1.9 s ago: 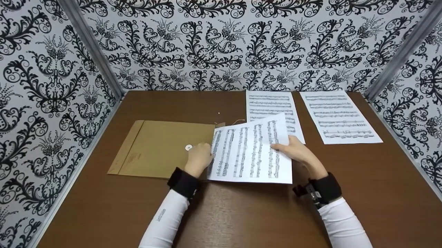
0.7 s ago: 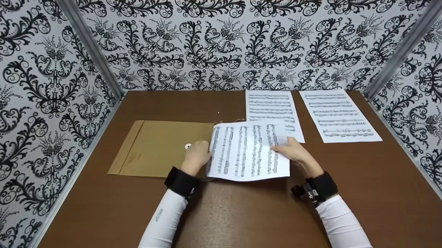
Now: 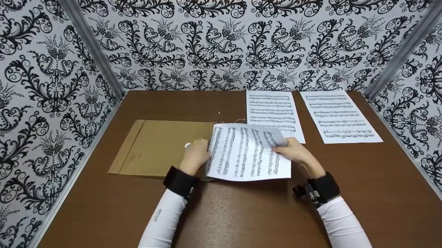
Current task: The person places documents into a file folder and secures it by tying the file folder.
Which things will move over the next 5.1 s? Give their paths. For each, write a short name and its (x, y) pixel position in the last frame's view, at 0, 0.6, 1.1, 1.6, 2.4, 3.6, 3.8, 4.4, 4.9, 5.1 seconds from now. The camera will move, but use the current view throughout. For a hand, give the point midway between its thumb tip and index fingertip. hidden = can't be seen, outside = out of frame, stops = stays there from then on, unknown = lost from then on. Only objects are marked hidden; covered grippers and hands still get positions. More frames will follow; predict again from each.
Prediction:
sheet of music: (247, 152) (243, 150) (236, 150) (231, 148) (223, 148) stops
right hand: (272, 150) (269, 151) (263, 148) (258, 144) (246, 143) (237, 142) (236, 142) (240, 140) (247, 143) (248, 146)

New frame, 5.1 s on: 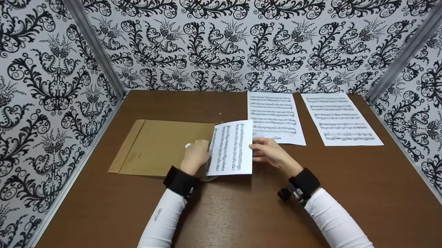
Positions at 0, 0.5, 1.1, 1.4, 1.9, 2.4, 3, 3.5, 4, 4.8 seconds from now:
right hand: (249, 147) (248, 149) (239, 148) (236, 148) (233, 148) (229, 148) (225, 148) (224, 148) stops

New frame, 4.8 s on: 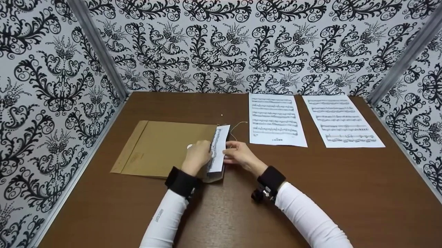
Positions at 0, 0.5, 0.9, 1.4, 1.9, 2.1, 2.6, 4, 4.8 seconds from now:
right hand: (223, 151) (221, 151) (219, 151) (218, 153) (214, 153) (215, 152) (213, 152) (207, 152) (207, 152)

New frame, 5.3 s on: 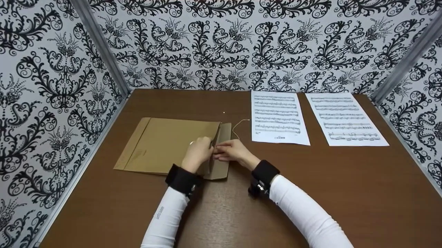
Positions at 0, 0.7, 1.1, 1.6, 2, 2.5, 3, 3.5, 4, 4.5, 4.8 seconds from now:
sheet of music with title: (278, 116) (278, 116) (278, 116) (278, 116) (278, 116) (278, 116) (278, 116) (279, 118) (279, 122) (278, 127) (280, 131)
left hand: (212, 149) (215, 153) (217, 153) (236, 138) (249, 143) (267, 149) (265, 149) (265, 151) (266, 156) (267, 165) (267, 170)
right hand: (218, 149) (229, 147) (239, 144) (265, 139) (293, 133) (297, 136) (295, 140) (294, 142) (296, 146) (298, 153) (299, 159)

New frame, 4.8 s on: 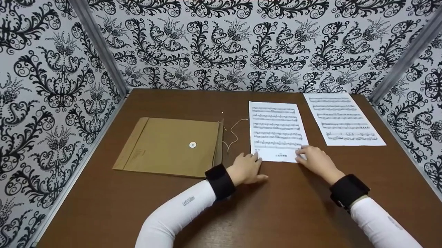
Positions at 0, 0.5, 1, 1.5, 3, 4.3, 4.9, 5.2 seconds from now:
sheet of music with title: (278, 130) (278, 138) (280, 144) (281, 150) (282, 158) stops
left hand: (265, 170) (266, 180) (266, 190) (266, 199) (263, 192) (260, 182) stops
right hand: (297, 158) (299, 168) (301, 178) (302, 186) (306, 180) (306, 153) (306, 151) (308, 148)

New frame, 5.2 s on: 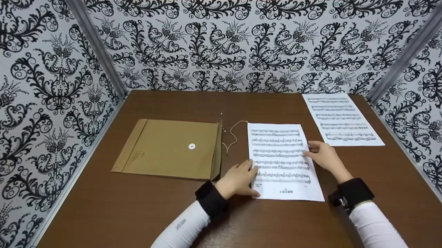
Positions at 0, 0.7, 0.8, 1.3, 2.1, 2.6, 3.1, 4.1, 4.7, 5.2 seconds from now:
sheet of music with title: (282, 159) (283, 159) (283, 159) (283, 159) (283, 158) (283, 153) (283, 141) (279, 136) (274, 133) (270, 137)
left hand: (259, 183) (259, 183) (259, 183) (259, 183) (259, 183) (257, 181) (251, 161) (247, 150) (240, 146) (232, 148)
right hand: (307, 149) (307, 148) (307, 149) (304, 153) (306, 152) (306, 148) (310, 141) (303, 139) stops

